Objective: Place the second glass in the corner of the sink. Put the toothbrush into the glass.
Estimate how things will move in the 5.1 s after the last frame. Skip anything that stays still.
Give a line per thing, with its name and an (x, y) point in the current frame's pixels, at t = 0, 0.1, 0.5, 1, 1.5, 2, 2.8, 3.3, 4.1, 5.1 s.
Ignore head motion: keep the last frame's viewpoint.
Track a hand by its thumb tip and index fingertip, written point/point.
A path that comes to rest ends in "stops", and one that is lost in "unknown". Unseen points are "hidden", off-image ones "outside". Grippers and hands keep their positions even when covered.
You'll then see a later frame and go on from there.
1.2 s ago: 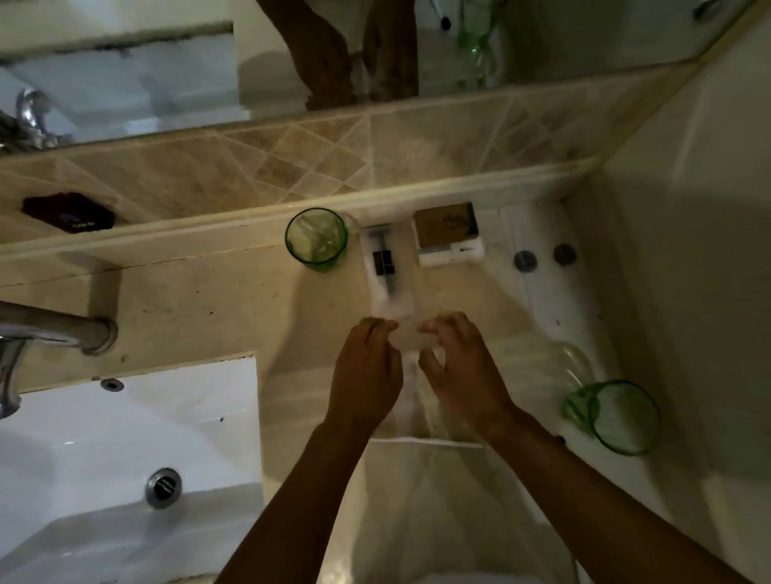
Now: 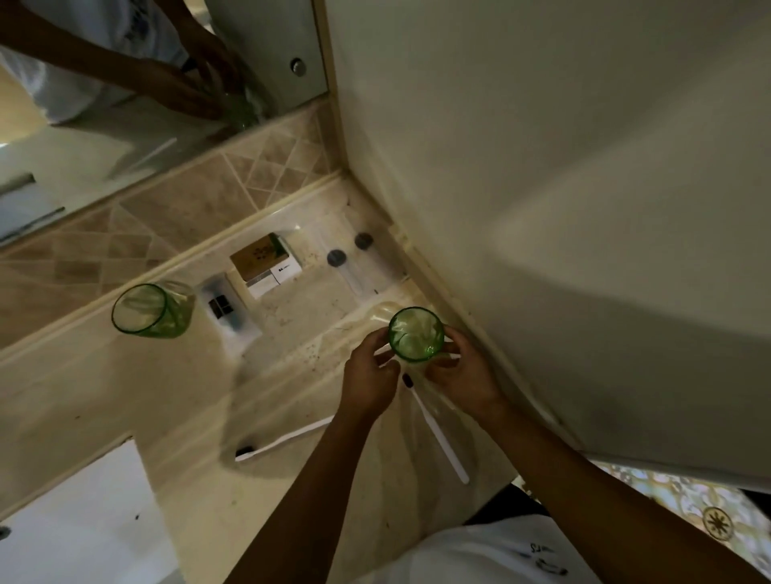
green glass tumbler: (416, 335) (405, 332) (287, 350) (91, 429) (56, 386) (59, 361) stops
white toothbrush with black bristles: (296, 434) (296, 434) (296, 434) (296, 434) (296, 434) (296, 434) (297, 435) (324, 441) (178, 297) (154, 279)
left hand: (391, 367)/(391, 328) (377, 360)/(377, 327) (271, 381)/(264, 364) (123, 468)/(89, 449) (74, 424)/(44, 401) (65, 399)/(49, 384) (204, 484)/(193, 453) (238, 494)/(224, 467) (193, 398)/(156, 387) (189, 394)/(146, 382)
right hand: (425, 374)/(434, 333) (410, 366)/(421, 323) (299, 383)/(308, 334) (142, 448)/(124, 394) (103, 405)/(101, 369) (102, 388)/(102, 349) (276, 451)/(268, 430) (314, 452)/(315, 447) (171, 303)/(159, 297) (150, 282)/(152, 280)

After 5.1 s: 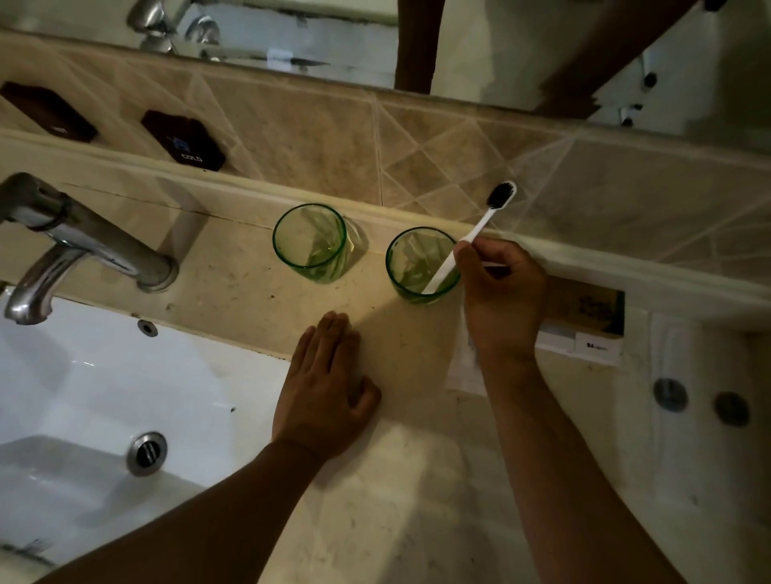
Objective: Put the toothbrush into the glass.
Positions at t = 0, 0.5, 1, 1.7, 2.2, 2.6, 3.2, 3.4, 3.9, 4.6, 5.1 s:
white toothbrush with black bristles: outside outside outside outside outside (442, 519) (375, 233) (365, 221) (357, 225) (344, 219) (337, 217)
left hand: (373, 378)/(349, 322) (372, 377)/(349, 323) (372, 378)/(349, 327) (368, 379)/(349, 333) (366, 381)/(348, 337) (301, 365)/(308, 344) (258, 276)/(260, 245) stops
right hand: (462, 241)/(464, 240) (454, 248)/(464, 252) (448, 251)/(459, 252) (543, 508)/(549, 488) outside (418, 505)/(433, 509) (337, 227)/(345, 237) (337, 213)/(339, 221) (341, 212)/(354, 224) (337, 210)/(346, 226) (331, 212)/(347, 227)

